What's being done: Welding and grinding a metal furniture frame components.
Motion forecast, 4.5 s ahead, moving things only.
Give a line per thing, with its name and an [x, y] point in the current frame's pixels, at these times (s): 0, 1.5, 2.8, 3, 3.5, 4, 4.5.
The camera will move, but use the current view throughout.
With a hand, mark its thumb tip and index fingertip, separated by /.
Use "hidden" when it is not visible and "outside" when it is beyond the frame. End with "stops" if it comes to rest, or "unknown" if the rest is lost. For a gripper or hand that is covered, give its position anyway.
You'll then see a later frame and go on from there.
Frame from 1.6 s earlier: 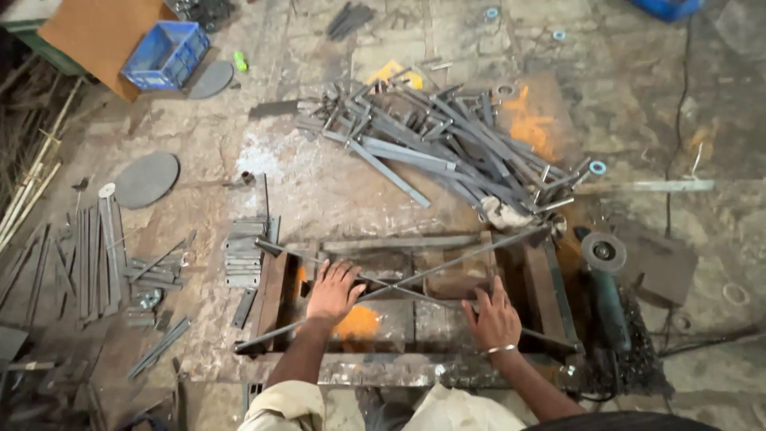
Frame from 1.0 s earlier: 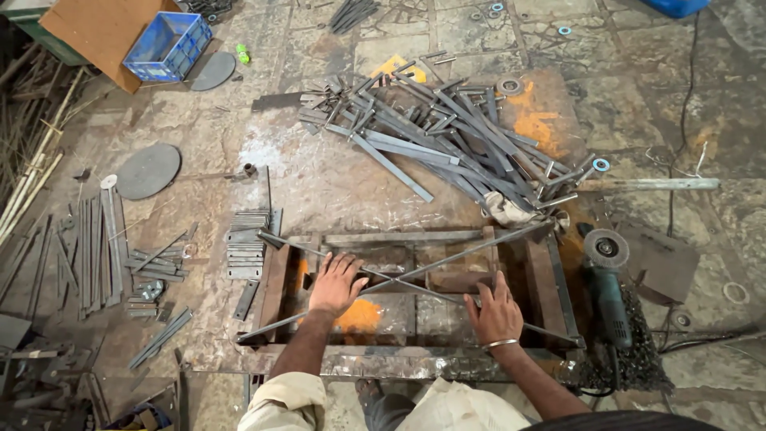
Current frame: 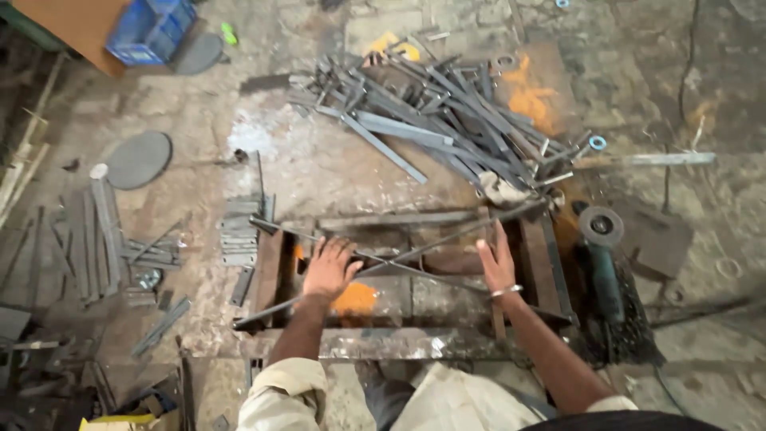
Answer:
left hand: [360, 263]/[351, 242] [355, 261]/[347, 242] [283, 260]/[299, 255] [299, 255]/[311, 252] [301, 244]/[313, 234] [300, 241]/[320, 239] [301, 243]/[313, 242]
right hand: [478, 242]/[494, 221] [449, 254]/[474, 230] [474, 251]/[502, 238] [473, 253]/[499, 238] [470, 248]/[498, 234] [478, 248]/[503, 232] [477, 245]/[499, 228]

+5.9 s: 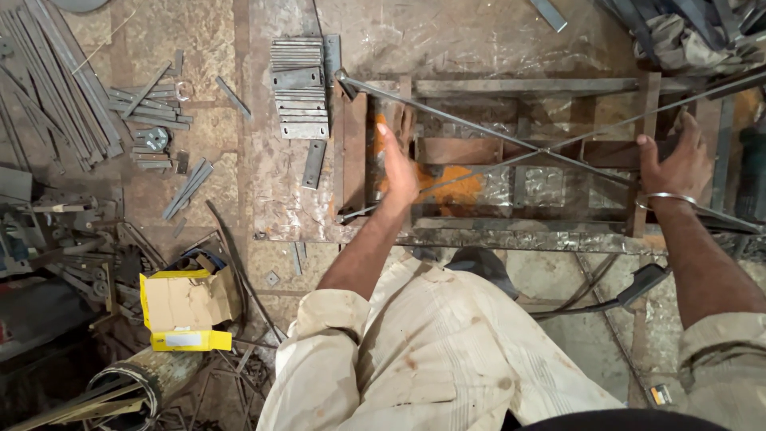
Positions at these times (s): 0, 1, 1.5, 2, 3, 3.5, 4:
left hand: [382, 132]/[389, 121] [379, 133]/[396, 115] [374, 128]/[383, 116] [419, 152]/[392, 127] [430, 143]/[412, 122] [424, 127]/[408, 110] [419, 123]/[404, 115]
right hand: [642, 141]/[688, 119] [634, 136]/[677, 115] [625, 140]/[660, 120] [609, 164]/[646, 144] [436, 185]/[435, 144] [513, 194]/[525, 153] [575, 181]/[597, 151]

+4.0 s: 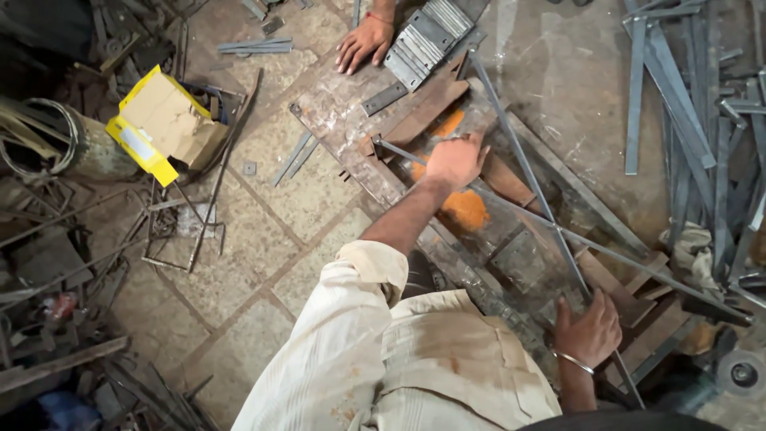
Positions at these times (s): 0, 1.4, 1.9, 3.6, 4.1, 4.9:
left hand: [487, 148]/[479, 132] [453, 106]/[476, 93] [450, 106]/[472, 89] [449, 104]/[469, 96] [447, 99]/[479, 105] [447, 98]/[476, 103]
right hand: [562, 299]/[599, 291] [712, 315]/[703, 277] [744, 307]/[723, 265] [693, 289]/[684, 261] [699, 287]/[689, 262] [692, 288]/[685, 264]

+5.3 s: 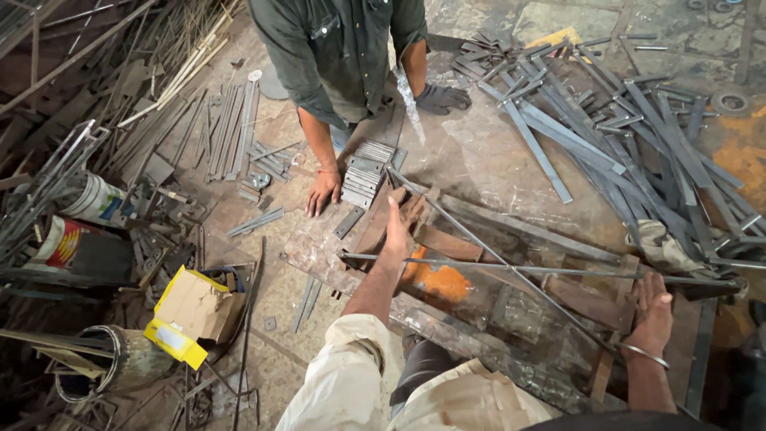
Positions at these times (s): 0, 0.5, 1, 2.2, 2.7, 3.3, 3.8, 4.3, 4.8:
left hand: [390, 198]/[417, 195] [388, 199]/[418, 195] [390, 199]/[416, 194] [394, 196]/[418, 194] [420, 216]/[409, 208] [421, 213]/[408, 210] [423, 212]/[413, 209] [418, 217]/[410, 213] [417, 223]/[408, 218]
right hand: [671, 294]/[659, 274] [667, 290]/[656, 272] [665, 293]/[654, 274] [659, 289]/[648, 270] [640, 284]/[633, 267] [642, 290]/[634, 271] [637, 288]/[635, 272] [527, 312]/[564, 288] [580, 309]/[613, 296]

